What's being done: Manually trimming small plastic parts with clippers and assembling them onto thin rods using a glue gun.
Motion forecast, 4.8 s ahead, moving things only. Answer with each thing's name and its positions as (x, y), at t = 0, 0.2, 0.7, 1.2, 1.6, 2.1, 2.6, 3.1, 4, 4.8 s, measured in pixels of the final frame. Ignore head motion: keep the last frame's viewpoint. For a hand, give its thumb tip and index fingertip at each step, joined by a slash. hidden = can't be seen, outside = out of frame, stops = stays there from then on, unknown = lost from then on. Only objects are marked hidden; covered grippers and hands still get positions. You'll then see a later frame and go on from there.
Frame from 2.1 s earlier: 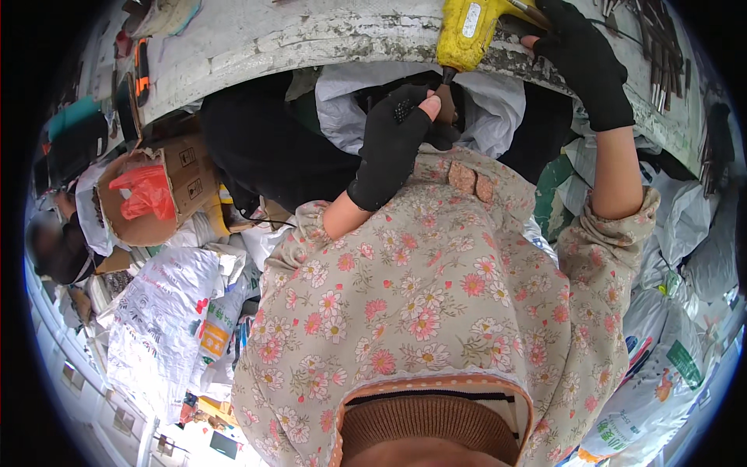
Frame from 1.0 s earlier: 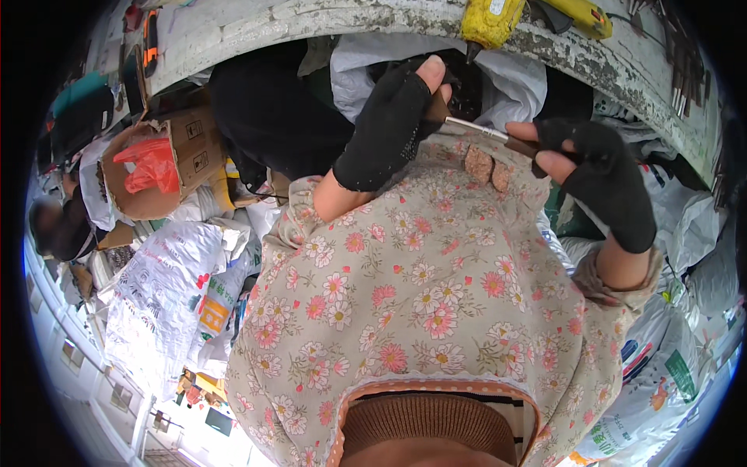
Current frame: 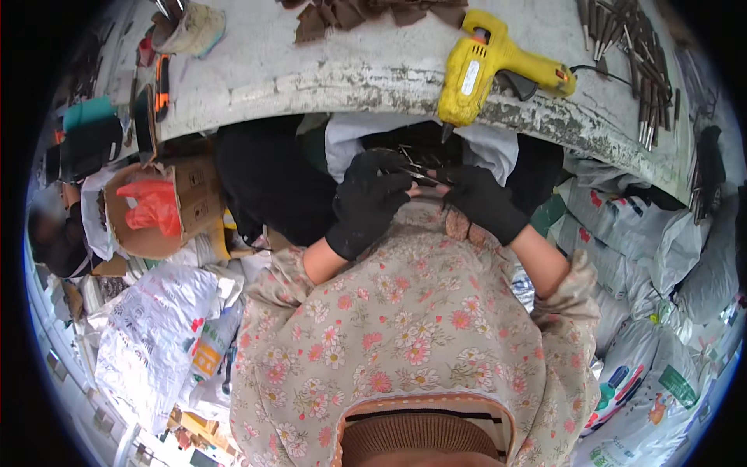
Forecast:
yellow glue gun: (484, 65) (484, 65) (484, 65) (484, 65) (484, 65) (484, 65) (484, 65) (479, 66) (472, 81) (472, 81)
small brown plastic piece: hidden hidden hidden (391, 133) (428, 150) (438, 157) (446, 154) (442, 153) (413, 180) (402, 184)
brown rod with metal tip: hidden hidden hidden hidden hidden (679, 159) (617, 87) (538, 61) (461, 206) (435, 201)
left hand: (411, 186)/(411, 175) (422, 150)/(421, 137) (402, 19)/(395, 6) (379, 125)/(390, 126) (420, 154)/(421, 144) (430, 160)/(430, 148) (429, 157)/(430, 148) (434, 150)/(436, 144) (411, 151)/(416, 165) (398, 160)/(404, 179)
right hand: (438, 190)/(432, 172) (411, 164)/(415, 148) (585, 129)/(579, 116) (633, 96)/(641, 95) (653, 142)/(651, 136) (685, 170)/(683, 179) (591, 97)/(606, 69) (533, 96)/(549, 55) (483, 225)/(469, 198) (445, 225)/(435, 203)

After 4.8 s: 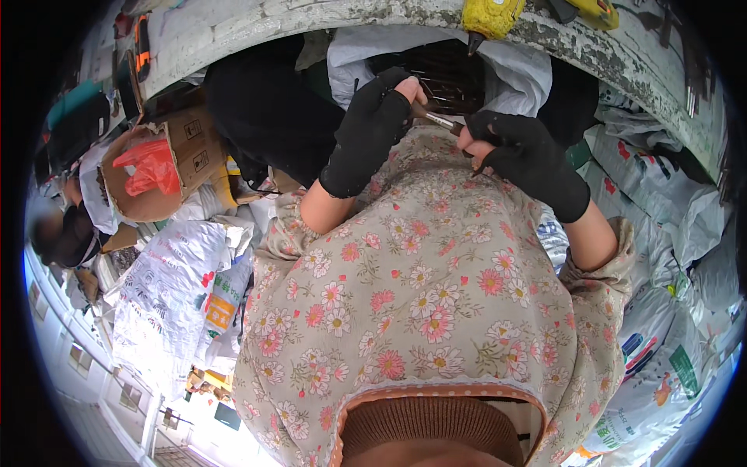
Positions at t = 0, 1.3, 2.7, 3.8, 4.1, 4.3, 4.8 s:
black power cord: (659, 34) (659, 34) (659, 34) (659, 34) (659, 34) (659, 34) outside
small brown plastic piece: (418, 109) (392, 81) (408, 96) hidden hidden hidden hidden
brown rod with metal tip: (458, 130) (421, 137) (439, 156) (407, 78) hidden hidden hidden
left hand: (412, 81)/(421, 103) (413, 121)/(427, 118) (427, 132)/(431, 118) (403, 82)/(406, 81) (393, 148)/(400, 123) unknown
right hand: (470, 158)/(458, 131) (422, 151)/(423, 115) (445, 136)/(443, 123) (685, 59)/(692, 60) unknown

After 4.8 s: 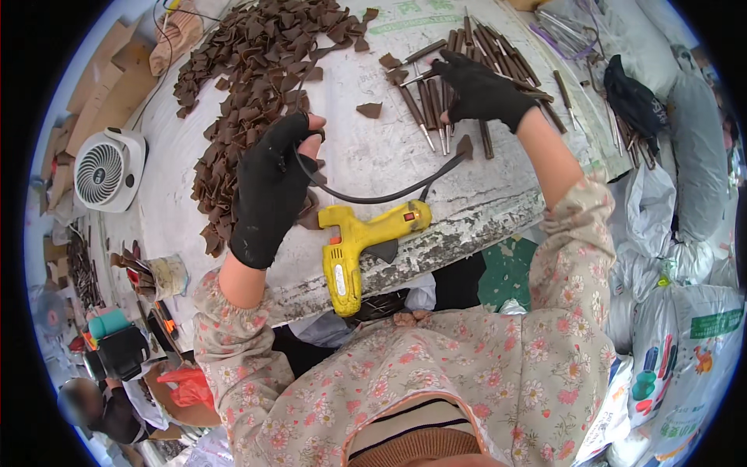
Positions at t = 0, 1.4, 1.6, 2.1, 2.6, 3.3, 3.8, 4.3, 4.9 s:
black power cord: (364, 200) (367, 212) (365, 206) (429, 133) (526, 112) stops
bunch of brown rods: (430, 105) (414, 98) (419, 80) (496, 50) (407, 101) (388, 139) stops
bunch of brown rods: hidden hidden hidden hidden (504, 95) (504, 95) (509, 91) (444, 78) (390, 101)
bunch of brown rods: (529, 127) (529, 127) (529, 127) (529, 127) (529, 127) (529, 127) (538, 106) (565, 121) (578, 159)
left hand: (318, 141)/(317, 119) (333, 165)/(334, 148) (337, 164)/(341, 149) (418, 99)/(416, 76) (352, 71)/(348, 55) (467, 121)/(490, 96) (502, 84)/(501, 80) (423, 64)/(438, 54) (416, 42)/(415, 13)
right hand: (450, 99)/(435, 56) (402, 111)/(425, 82) (417, 94)/(436, 61) (471, 38)/(483, 18) (420, 140)/(411, 86) (522, 149)/(546, 107) (523, 122)/(535, 97) (562, 140)/(566, 128) (566, 183)/(539, 120)

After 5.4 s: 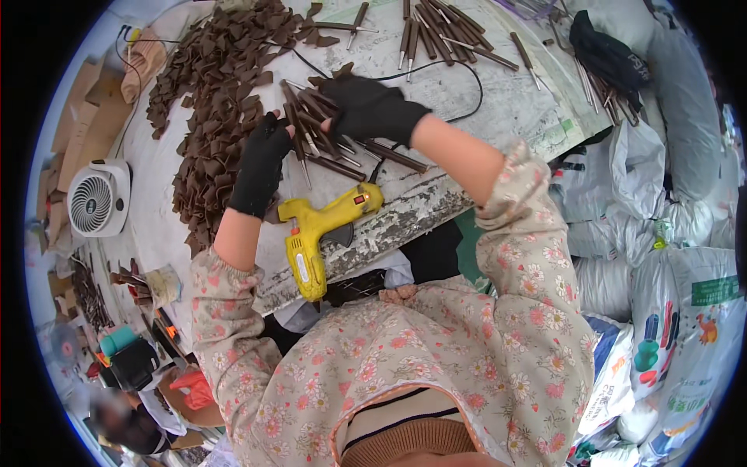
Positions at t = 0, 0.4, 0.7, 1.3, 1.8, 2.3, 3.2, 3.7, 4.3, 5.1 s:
black power cord: (480, 88) (480, 88) (480, 88) (480, 88) (480, 88) (480, 88) (480, 88) (480, 88) (480, 88) (446, 22)
bunch of brown rods: (322, 110) (336, 128) (336, 128) (336, 128) (336, 128) (336, 128) hidden hidden hidden hidden
bunch of brown rods: (449, 29) (449, 29) (449, 29) (430, 14) (428, 12) (345, 27) (262, 95) stops
bunch of short brown rods: hidden hidden hidden hidden hidden hidden (360, 7) outside (431, 46) outside
left hand: (290, 129)/(289, 116) (220, 264)/(206, 253) (227, 264)/(219, 255) (231, 269)/(228, 262) (231, 263)/(228, 256) (234, 262)/(232, 256) (237, 263)/(235, 256) (236, 257)/(235, 249) (236, 253)/(236, 245) (242, 243)/(240, 234)
right hand: (329, 131)/(324, 93) (487, 58)/(490, 47) (454, 11)/(469, 5) (417, 24)/(447, 7) (430, 22)/(441, 14) (318, 16)/outside (359, 22)/outside (449, 2)/(460, 5) (402, 47)/(433, 23) outside

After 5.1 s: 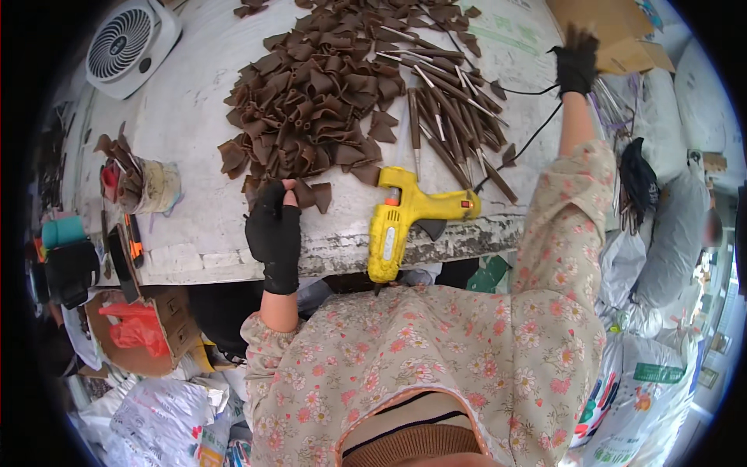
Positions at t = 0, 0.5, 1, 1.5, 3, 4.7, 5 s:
yellow glue gun: (406, 214) (406, 214) (406, 214) (406, 214) (406, 214) (386, 201) (388, 205)
black power cord: (551, 93) (512, 28) (547, 115) stops
small brown plastic piece: hidden hidden hidden hidden (302, 226) (371, 295) (359, 309)
brown rod with metal tip: hidden hidden hidden hidden (508, 224) (429, 191) (413, 262)
bunch of short brown rods: (579, 44) (602, 80) (617, 107) hidden hidden hidden hidden
left hand: (288, 193)/(287, 183) (277, 202)/(277, 193) (273, 203)/(273, 193) (266, 200)/(265, 190) (317, 246)/(306, 236) (367, 300)/(371, 291) (342, 297)/(359, 306)
right hand: (557, 46)/(578, 32) outside (631, 111)/(627, 103) (434, 77)/(446, 60) (504, 245)/(504, 220) (432, 215)/(433, 175) (420, 280)/(409, 259)

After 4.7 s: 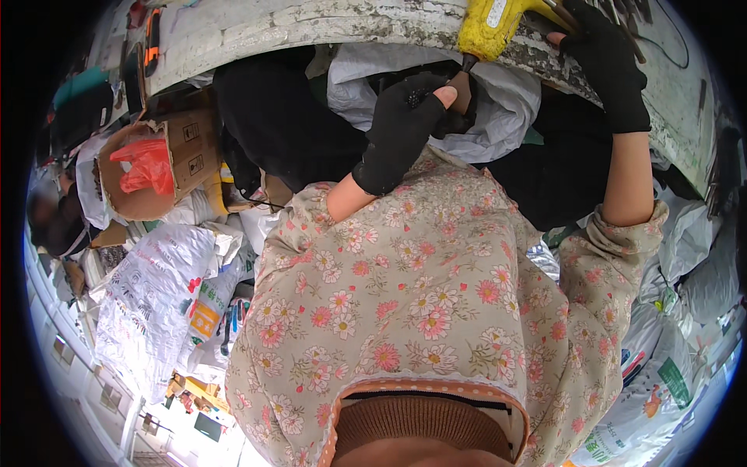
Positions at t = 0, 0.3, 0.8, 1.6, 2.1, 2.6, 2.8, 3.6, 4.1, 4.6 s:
small brown plastic piece: (460, 91) (438, 96) (429, 122) (416, 107) hidden hidden hidden hidden hidden hidden
brown rod with metal tip: (563, 16) (537, 60) (484, 159) (460, 128) hidden hidden hidden hidden hidden hidden
small brown plastic piece: hidden hidden hidden hidden hidden (386, 35) (403, 58) (461, 95) (456, 92) (431, 106)
brown rod with metal tip: hidden hidden hidden hidden hidden hidden hidden (562, 12) (568, 17) (492, 148)
left hand: (453, 91)/(459, 90) (420, 66)/(439, 96) (422, 80)/(432, 118) (420, 139)/(423, 130) outside (376, 42)/(381, 26) (398, 67)/(390, 37) (455, 97)/(452, 87) (446, 87)/(447, 81) (415, 62)/(434, 96)
right hand: (558, 45)/(571, 3) (538, 90)/(532, 54) (512, 184)/(498, 155) (464, 142)/(460, 122) (444, 128)/(432, 118) outside outside (546, 49)/(577, 11) (557, 46)/(570, 6) (512, 174)/(502, 137)

